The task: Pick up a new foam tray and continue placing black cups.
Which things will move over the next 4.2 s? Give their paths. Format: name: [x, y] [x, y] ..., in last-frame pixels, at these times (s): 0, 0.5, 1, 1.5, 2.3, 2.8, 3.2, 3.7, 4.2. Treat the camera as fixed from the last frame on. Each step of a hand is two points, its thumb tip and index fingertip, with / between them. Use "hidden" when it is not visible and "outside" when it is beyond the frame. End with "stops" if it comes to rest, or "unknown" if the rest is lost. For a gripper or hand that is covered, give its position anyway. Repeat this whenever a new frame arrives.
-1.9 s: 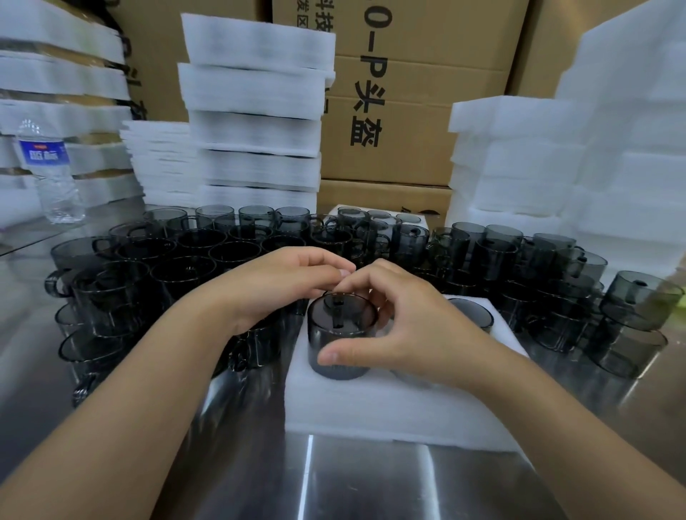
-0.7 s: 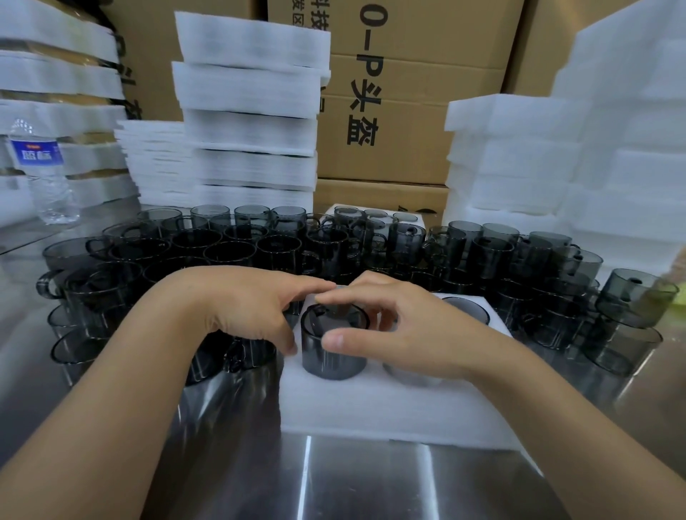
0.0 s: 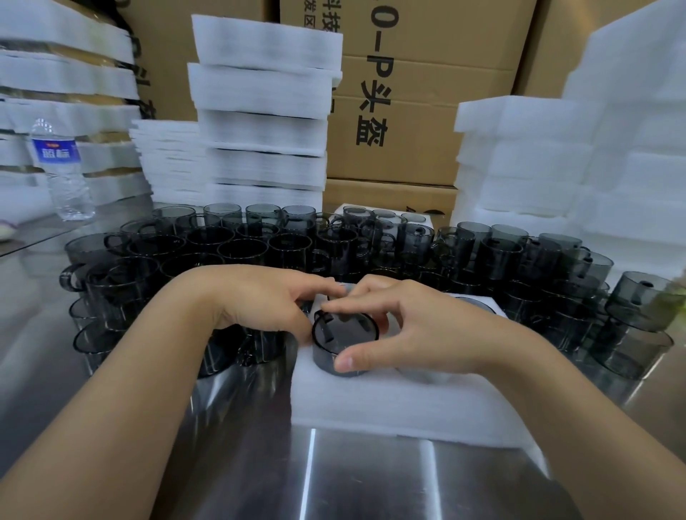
left hand: [319, 348]/[369, 301] [330, 317]/[350, 285] [341, 310]/[355, 288] [368, 365]/[375, 286] [375, 368]/[375, 287] [449, 385]/[453, 306] [450, 397]/[452, 311] [435, 411]/[434, 325] [437, 397]/[421, 344]
right hand: [331, 367]/[311, 309] [328, 381]/[311, 322] [356, 269]/[346, 289] [353, 321]/[371, 326] [351, 332]/[369, 333] [406, 247]/[412, 268] [405, 245]/[416, 268] [379, 276]/[376, 259] [335, 257]/[346, 227]

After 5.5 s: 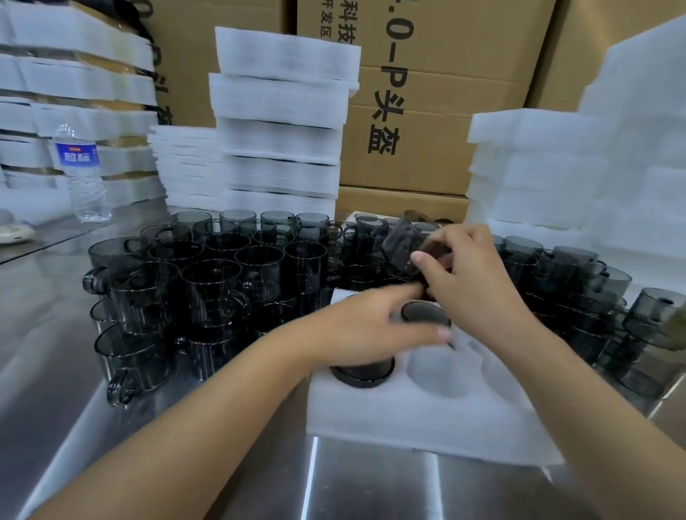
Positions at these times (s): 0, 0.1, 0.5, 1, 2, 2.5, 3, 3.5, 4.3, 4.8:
smoky black glass cup: [408, 246] [412, 238] [388, 271] [399, 273] [456, 313] [450, 358] [447, 360] [444, 364] [438, 361] [435, 368]
left hand: [453, 328]/[452, 300] [430, 268]/[442, 268] [388, 249]/[390, 243] [390, 297]/[389, 242] [417, 319]/[410, 249] [391, 344]/[429, 303] [402, 346]/[432, 307] [423, 351]/[432, 303] [423, 361]/[414, 269] [419, 372]/[416, 290]
right hand: [413, 251]/[419, 250] [414, 257]/[422, 256] [387, 279]/[399, 281] [377, 299]/[406, 251] [439, 296]/[409, 270] [437, 370]/[403, 329] [432, 392]/[395, 346] [419, 405]/[389, 347] [420, 309]/[458, 321] [416, 312]/[450, 333]

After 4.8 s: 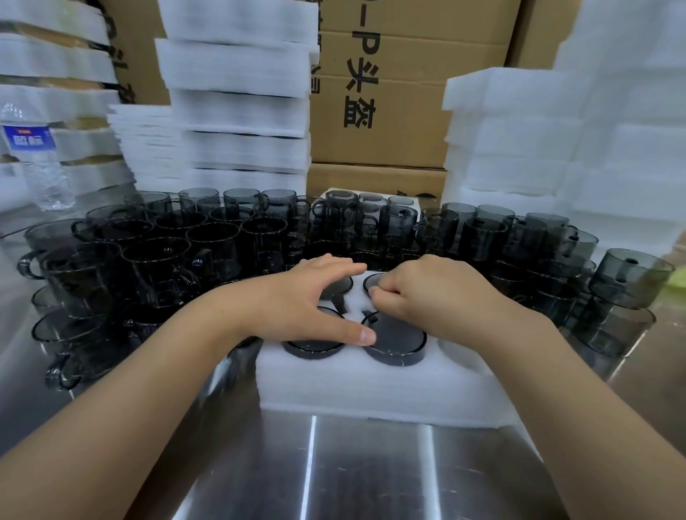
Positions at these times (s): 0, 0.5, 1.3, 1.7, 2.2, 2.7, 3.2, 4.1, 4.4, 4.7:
smoky black glass cup: [264, 243] [264, 243] [264, 243] [264, 243] [264, 243] [264, 243] [262, 243] [375, 226] [368, 237] [367, 228]
left hand: [370, 341]/[377, 261] [376, 344]/[379, 273] [376, 353]/[383, 312] [382, 361]/[390, 324] [380, 358]/[378, 322] [381, 336]/[376, 312] [375, 319]/[377, 305] [329, 208]/[350, 205] [370, 247]/[366, 211] [364, 244]/[362, 191]
right hand: [377, 283]/[409, 301] [366, 277]/[378, 287] [399, 288]/[454, 296] [399, 346]/[446, 327] [405, 348]/[444, 329] [340, 243]/[342, 237] [268, 257]/[264, 240] [381, 261]/[385, 251] [381, 272]/[375, 229] [374, 263]/[403, 182]

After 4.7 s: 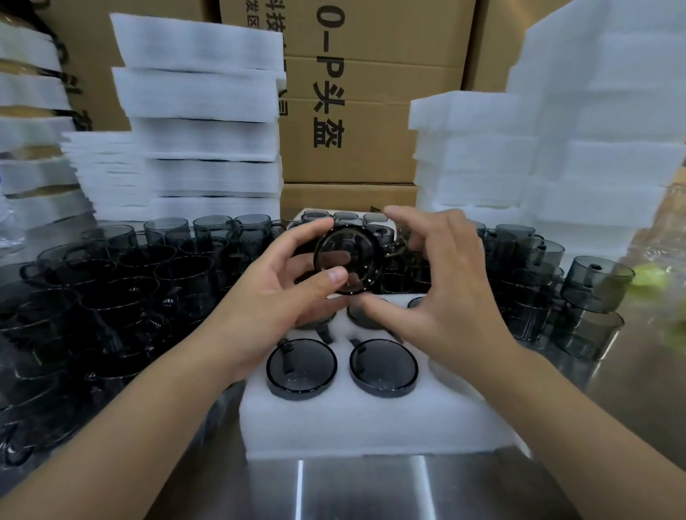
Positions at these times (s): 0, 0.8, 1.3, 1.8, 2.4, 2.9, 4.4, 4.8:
smoky black glass cup: [348, 258] [384, 267] [476, 344] [467, 353] [463, 358] [461, 368] stops
left hand: [346, 274]/[340, 219] [347, 284]/[373, 247] [386, 334]/[413, 302] [386, 349]/[415, 325] [385, 352]/[415, 331] [387, 355]/[416, 336] [383, 349]/[408, 333] [330, 305]/[322, 267]
right hand: [357, 292]/[380, 208] [345, 290]/[359, 227] [494, 364]/[443, 317] [475, 380]/[430, 331] [473, 415]/[436, 344] [467, 410]/[426, 353] [486, 390]/[444, 346] [441, 324]/[455, 309]

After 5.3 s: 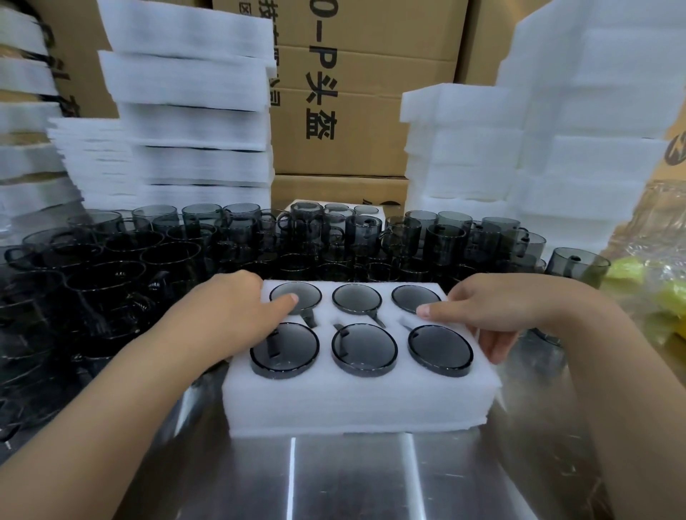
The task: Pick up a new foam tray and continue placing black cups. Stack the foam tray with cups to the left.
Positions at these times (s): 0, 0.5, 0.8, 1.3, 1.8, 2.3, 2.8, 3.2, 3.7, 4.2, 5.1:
smoky black glass cup: [284, 351] [284, 351] [310, 349] [330, 322] [347, 205] [303, 110] [306, 141] [309, 180] [301, 186] stops
smoky black glass cup: [363, 350] [363, 350] [388, 348] [410, 308] [426, 214] [359, 107] [344, 140] [339, 186] stops
smoky black glass cup: [439, 350] [439, 350] [464, 350] [491, 296] [498, 223] [416, 103] [382, 139] [374, 193] stops
white foam tray with cups: [360, 361] [361, 361] [384, 357] [410, 325] [414, 228] [359, 123] [342, 153] [336, 197] stops
empty white foam tray: [460, 105] [460, 105] [460, 105] [460, 105] [460, 105] [460, 105] [460, 105] [460, 105] [460, 105] [404, 79] [397, 359]
left hand: [294, 291]/[267, 306] [308, 296]/[276, 269] [332, 292]/[303, 256] [351, 273]/[331, 257] [300, 197]/[303, 180] [284, 103]/[291, 97] [285, 140]/[288, 130] [303, 180]/[296, 170] [313, 151]/[316, 144] [296, 93]/[288, 107] [339, 296]/[329, 265]
right hand: [413, 308]/[441, 339] [433, 347]/[440, 351] [459, 343]/[469, 347] [484, 296]/[473, 291] [475, 223]/[480, 228] [433, 86]/[443, 109] [382, 139]/[379, 141] [364, 211]/[370, 195] [427, 71]/[457, 40] [433, 99]/[442, 79] [512, 434]/[513, 412]

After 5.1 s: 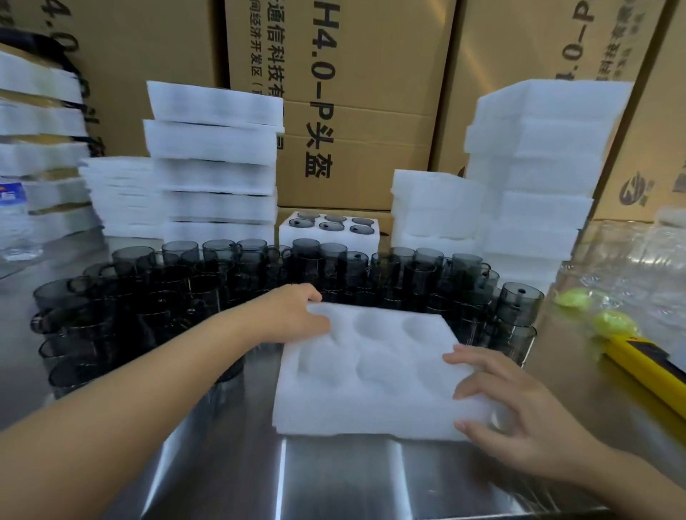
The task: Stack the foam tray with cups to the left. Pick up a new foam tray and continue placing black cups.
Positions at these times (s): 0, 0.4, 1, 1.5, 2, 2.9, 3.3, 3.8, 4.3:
empty white foam tray: [375, 370] [367, 389] stops
smoky black glass cup: [464, 281] [464, 281] [464, 281] [464, 281] [464, 281] [441, 279] [350, 288] [345, 305] [348, 308]
left hand: [332, 320]/[324, 295] [348, 330]/[349, 310] [355, 342]/[360, 345] [351, 347]/[355, 344] [342, 333]/[358, 329] [342, 334]/[354, 341] [341, 330]/[355, 320] [347, 336]/[339, 266] [344, 331]/[342, 264]
right hand: [453, 422]/[454, 406] [440, 409]/[437, 409] [346, 296]/[352, 307] [329, 301]/[347, 318] [350, 306]/[344, 312] [422, 277]/[427, 269] [351, 302]/[350, 299] [347, 329]/[346, 321] [346, 336]/[335, 281]

